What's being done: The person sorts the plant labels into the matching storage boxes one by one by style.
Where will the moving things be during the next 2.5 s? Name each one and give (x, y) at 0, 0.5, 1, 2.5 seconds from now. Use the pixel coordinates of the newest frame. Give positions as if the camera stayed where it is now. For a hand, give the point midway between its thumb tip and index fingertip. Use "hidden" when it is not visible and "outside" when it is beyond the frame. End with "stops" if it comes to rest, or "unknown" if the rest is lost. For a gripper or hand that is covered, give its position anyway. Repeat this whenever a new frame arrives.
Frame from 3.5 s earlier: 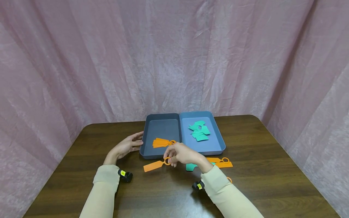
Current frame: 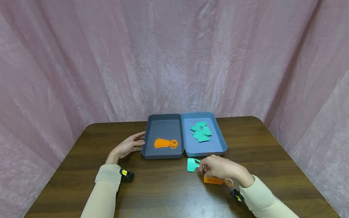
orange ring plant label: (216, 181) (208, 180) (207, 180) (193, 149)
right hand: (202, 174) (208, 178) (209, 176) (186, 143)

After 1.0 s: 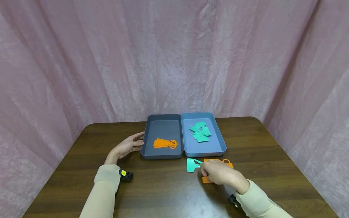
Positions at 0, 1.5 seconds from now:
orange ring plant label: (207, 180) (193, 149)
right hand: (208, 177) (186, 143)

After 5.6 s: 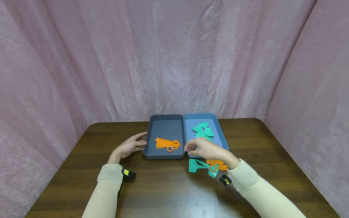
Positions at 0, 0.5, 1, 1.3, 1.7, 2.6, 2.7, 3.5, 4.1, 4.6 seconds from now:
green T-shaped plant label: (194, 166) (194, 166) (194, 166) (193, 167) (192, 170) (188, 166) (188, 166) (194, 155) (203, 141) (207, 128)
right hand: (185, 153) (189, 161) (189, 166) (189, 168) (189, 171) (187, 165) (187, 164) (193, 151) (202, 136) (208, 123)

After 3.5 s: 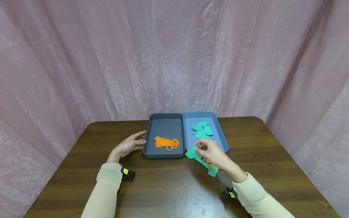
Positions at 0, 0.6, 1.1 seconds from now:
green T-shaped plant label: (194, 154) (203, 140) (207, 127)
right hand: (192, 150) (202, 135) (207, 121)

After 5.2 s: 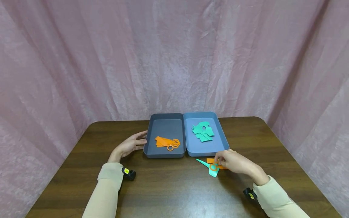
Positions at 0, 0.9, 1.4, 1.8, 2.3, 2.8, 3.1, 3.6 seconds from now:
orange ring plant label: (221, 167) (219, 167) (219, 164) (219, 163) (211, 157) (203, 150) (196, 144) (189, 141)
right hand: (215, 163) (219, 168) (219, 165) (215, 162) (207, 155) (196, 144) (190, 141) (183, 138)

